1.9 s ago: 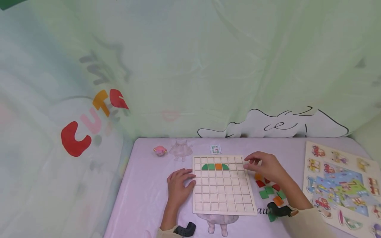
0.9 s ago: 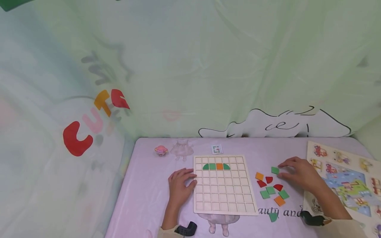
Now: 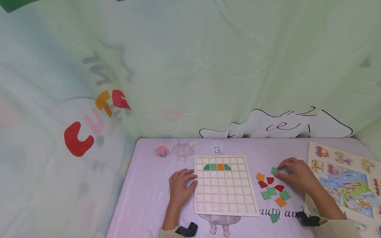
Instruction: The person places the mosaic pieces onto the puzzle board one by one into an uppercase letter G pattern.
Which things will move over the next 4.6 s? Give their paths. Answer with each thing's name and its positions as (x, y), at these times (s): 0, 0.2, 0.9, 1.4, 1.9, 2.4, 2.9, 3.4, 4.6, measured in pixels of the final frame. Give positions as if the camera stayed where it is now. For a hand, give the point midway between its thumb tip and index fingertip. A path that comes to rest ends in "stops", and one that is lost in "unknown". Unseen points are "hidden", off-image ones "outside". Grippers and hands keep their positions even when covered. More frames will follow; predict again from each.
green square tile: (275, 171) (273, 170) (251, 169) (232, 166) (213, 169) (207, 173) stops
right hand: (285, 174) (282, 172) (261, 168) (242, 166) (224, 167) (217, 170) stops

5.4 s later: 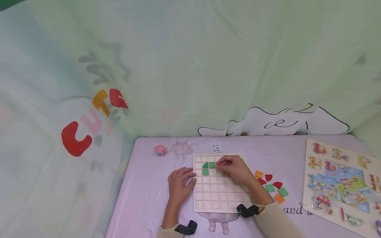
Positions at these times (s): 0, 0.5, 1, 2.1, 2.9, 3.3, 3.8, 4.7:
orange square tile: (259, 175) (259, 175) (258, 174) (258, 170) (220, 173) (208, 177) (206, 179) (206, 179)
right hand: (226, 166) (256, 162) (267, 173) (265, 169) (230, 172) (218, 175) (216, 177) (216, 178)

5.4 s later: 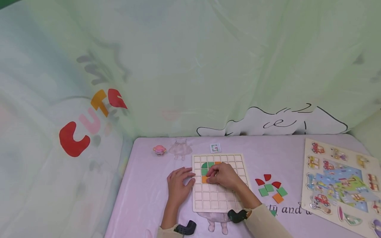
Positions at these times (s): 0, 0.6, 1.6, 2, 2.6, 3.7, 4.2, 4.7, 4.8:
green square tile: (263, 192) (263, 192) (263, 192) (263, 191) (261, 184) (255, 173) (227, 179) (211, 181) (208, 182)
right hand: (216, 178) (218, 177) (266, 178) (271, 188) (269, 185) (263, 172) (237, 177) (221, 179) (218, 180)

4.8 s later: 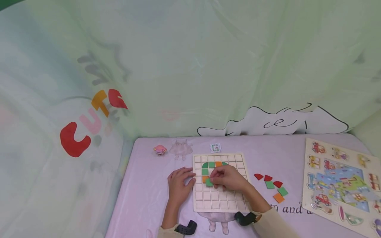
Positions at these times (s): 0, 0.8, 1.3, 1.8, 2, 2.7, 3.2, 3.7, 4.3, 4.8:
right hand: (219, 180) (216, 182) (216, 182) (216, 183) (215, 183) (215, 185) (216, 185) (216, 185) (218, 184) (242, 178)

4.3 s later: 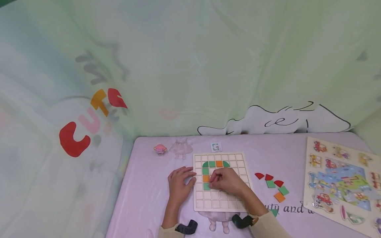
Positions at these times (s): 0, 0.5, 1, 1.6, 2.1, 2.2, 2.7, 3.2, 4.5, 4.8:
red quarter-circle tile: (260, 176) (259, 175) (258, 175) (259, 175) (261, 176) (261, 176) (257, 175) (247, 171) (210, 190) (208, 194)
right hand: (218, 184) (242, 177) (266, 174) (268, 177) (270, 178) (270, 177) (266, 174) (255, 170) (218, 188) (217, 191)

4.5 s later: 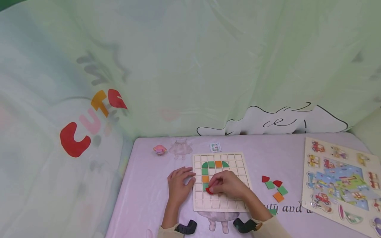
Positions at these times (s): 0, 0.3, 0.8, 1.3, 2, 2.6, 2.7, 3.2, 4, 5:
right hand: (218, 188) (216, 191) (216, 193) (216, 193) (217, 194) (217, 193) (217, 193) (218, 192) (258, 178) (278, 185)

